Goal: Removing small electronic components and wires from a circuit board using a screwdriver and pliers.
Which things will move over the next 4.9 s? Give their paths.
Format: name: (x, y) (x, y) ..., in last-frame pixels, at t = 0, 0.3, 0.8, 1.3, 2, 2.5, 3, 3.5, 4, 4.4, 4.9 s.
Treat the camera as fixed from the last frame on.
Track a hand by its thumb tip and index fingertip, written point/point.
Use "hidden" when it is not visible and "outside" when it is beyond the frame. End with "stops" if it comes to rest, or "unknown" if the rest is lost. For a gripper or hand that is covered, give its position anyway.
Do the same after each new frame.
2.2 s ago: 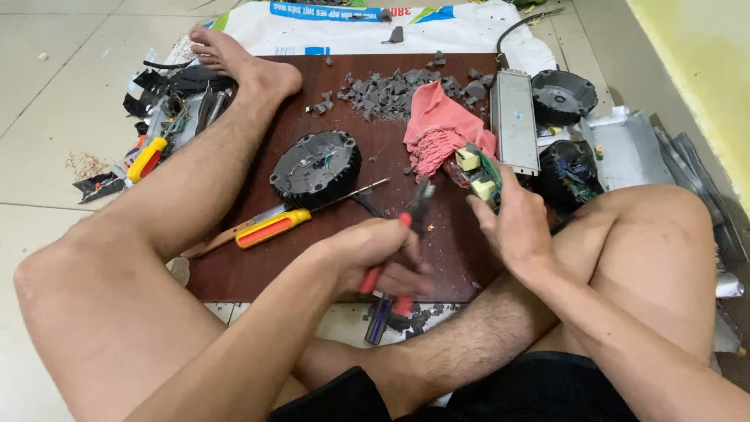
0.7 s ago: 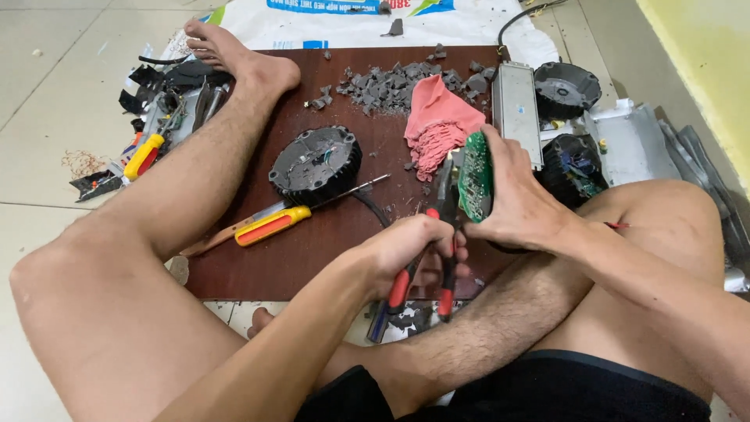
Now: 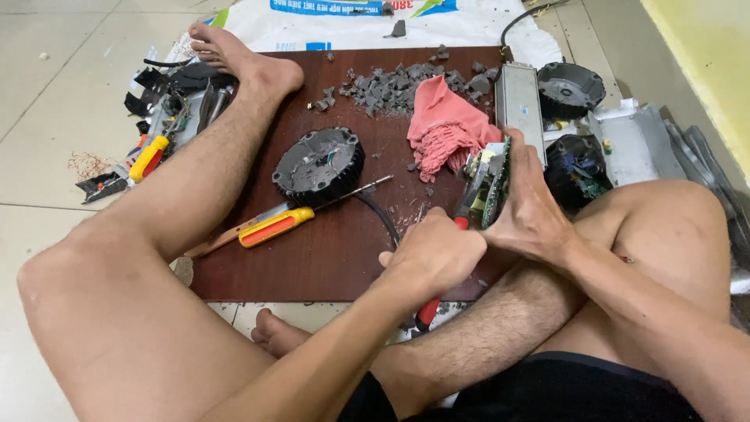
red and black pliers: (457, 229) (460, 223) (428, 230) (426, 238) (425, 236) (428, 243) (362, 218) (326, 245) stops
round green circuit board: (495, 183) (495, 181) (475, 180) (469, 193) (455, 190) (464, 206) (434, 217) (464, 219) (473, 220) stops
blue-handled screwdriver: (385, 319) (385, 319) (385, 319) (385, 319) (385, 319) (385, 319) (385, 319) (385, 319) (399, 249) (390, 242) (401, 247)
left hand: (471, 249)/(451, 233) (474, 234)/(445, 227) (450, 241)/(452, 239) (445, 244)/(453, 246) (432, 245)/(414, 238) (456, 260)/(454, 260) (374, 231)/(359, 232) (395, 285)/(363, 258) (396, 254)/(408, 250) (385, 252)/(399, 250) (401, 252)/(411, 245)
right hand: (454, 244)/(511, 120) (452, 243)/(514, 121) (461, 228)/(486, 129) (462, 236)/(473, 146) (461, 203)/(459, 155) (490, 203)/(488, 191) (478, 230)/(477, 220) (456, 225)/(473, 206) (465, 224)/(466, 208) (462, 218)/(459, 199) (480, 182)/(478, 184)

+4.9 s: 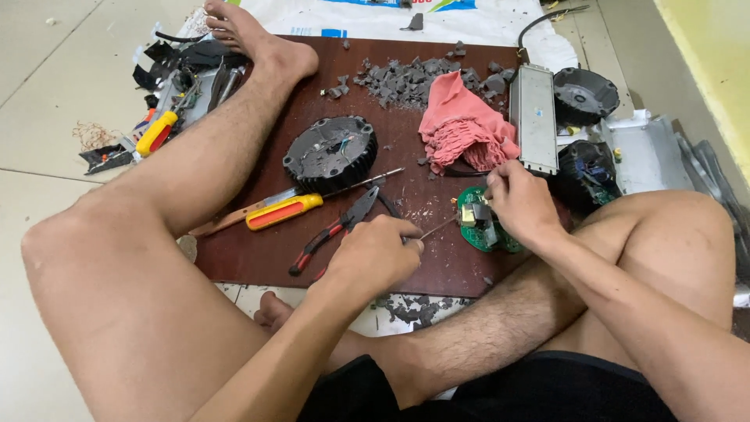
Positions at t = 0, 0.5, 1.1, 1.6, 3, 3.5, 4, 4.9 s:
round green circuit board: (485, 219) (483, 220) (491, 216) (487, 217) (483, 211) (480, 209) (480, 208) (496, 239)
blue-handled screwdriver: (418, 238) (424, 239) (457, 237) (434, 248) (443, 240) (446, 236) (453, 228) (456, 214)
left hand: (413, 244)/(421, 238) (412, 246)/(424, 244) (454, 271)/(456, 267) (425, 257)/(436, 250) (428, 279)/(436, 247) (429, 268)/(443, 245) (445, 258)/(454, 229) (482, 203)/(465, 202)
right hand: (493, 182)/(490, 184) (481, 232)/(475, 210) (484, 226)/(483, 205) (485, 225)/(485, 204) (465, 241)/(493, 195) (476, 238)/(493, 199) (482, 232)/(501, 195) (485, 233)/(497, 205)

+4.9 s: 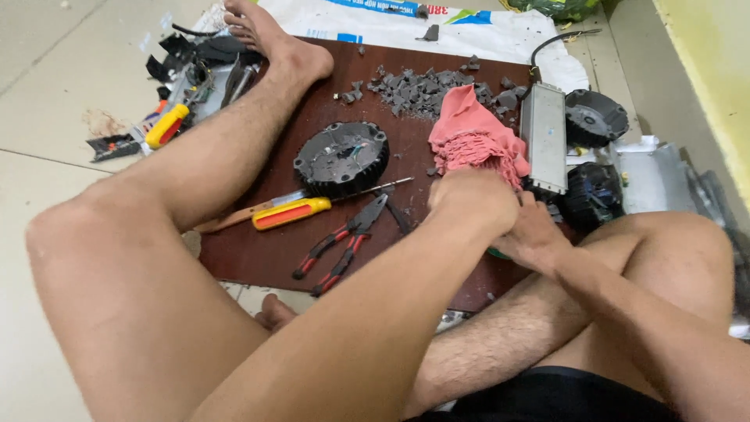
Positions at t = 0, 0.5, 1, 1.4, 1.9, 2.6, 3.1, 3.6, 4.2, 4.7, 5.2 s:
round green circuit board: (498, 250) (493, 216) (494, 222) (519, 216) stops
blue-handled screwdriver: (462, 224) (467, 216) (456, 217) (381, 238) (414, 199) (421, 249) stops
small yellow transformer: (479, 206) (479, 206) (479, 206) (445, 176) (451, 204) (469, 238) (472, 240) (468, 236) (473, 241) (474, 241) (484, 233)
left hand: (484, 214)/(467, 212) (440, 228)/(457, 221) (429, 228)/(431, 232) (375, 259)/(372, 246) (414, 245)/(403, 206) (443, 256)/(436, 225) (454, 253)/(446, 228) (450, 247)/(442, 225) (447, 242)/(442, 231) (461, 248)/(446, 236) (385, 262)/(370, 243)
right hand: (483, 244)/(496, 217) (483, 247)/(500, 209) (480, 253)/(491, 205) (449, 191)/(452, 177) (446, 211)/(448, 204) (475, 228)/(479, 206) (466, 248)/(459, 230) (462, 246)/(460, 241) (468, 236)/(461, 243) (463, 236)/(461, 239) (462, 232)/(464, 234)

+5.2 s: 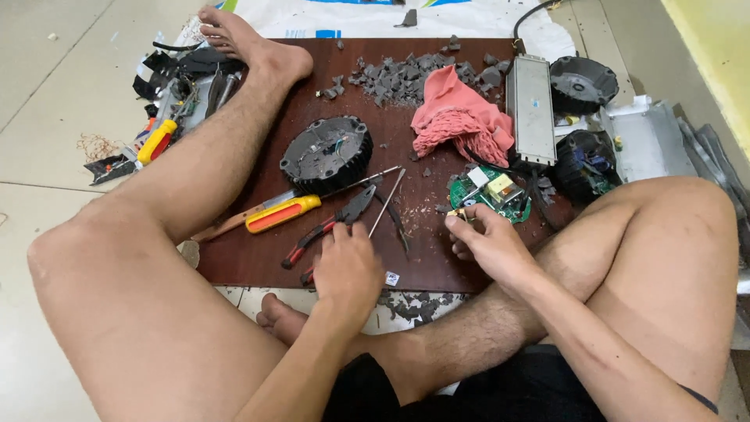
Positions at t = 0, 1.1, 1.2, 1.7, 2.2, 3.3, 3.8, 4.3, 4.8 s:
small yellow transformer: (457, 216) (478, 216) (479, 215) (476, 212) (486, 212) (498, 211) (505, 213) (492, 232) (471, 231)
wooden-handled knife: (241, 218) (231, 235) (232, 236) (296, 224) (307, 215) (475, 281) (482, 248) (444, 252) (451, 238)
left hand: (377, 253)/(361, 235) (283, 224)/(277, 218) (288, 223)/(276, 222) (296, 228)/(283, 233) (302, 225)/(299, 232) (485, 257)/(494, 265) (488, 269)/(482, 274) (451, 214)/(464, 232) (475, 246)/(466, 227)
right hand: (450, 217)/(455, 219) (486, 202)/(471, 210) (484, 202)/(474, 212) (484, 198)/(478, 212) (500, 197)/(481, 206) (510, 199)/(487, 212) (511, 198)/(506, 210) (494, 213)/(488, 230) (477, 213)/(464, 234)

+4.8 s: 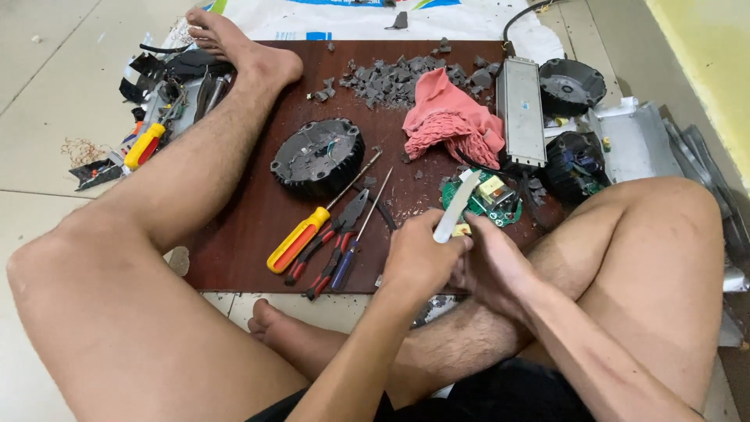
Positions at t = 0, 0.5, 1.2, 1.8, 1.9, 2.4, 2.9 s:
small yellow transformer: (461, 231) (439, 236) (445, 232) (436, 230) (437, 235) (458, 234) (444, 214)
wooden-handled knife: (441, 238) (419, 234) (423, 233) (424, 221) (424, 225) (415, 225) (407, 225)
left hand: (465, 246)/(456, 227) (449, 249)/(434, 241) (452, 250)/(445, 235) (440, 241)/(438, 225) (441, 245)/(440, 229) (454, 242)/(461, 229) (442, 223)/(441, 204)
right hand: (466, 212)/(454, 233) (453, 239)/(447, 234) (456, 227)/(453, 235) (452, 238)/(446, 237) (450, 240)/(446, 243) (464, 230)/(459, 234) (488, 192)/(464, 219)

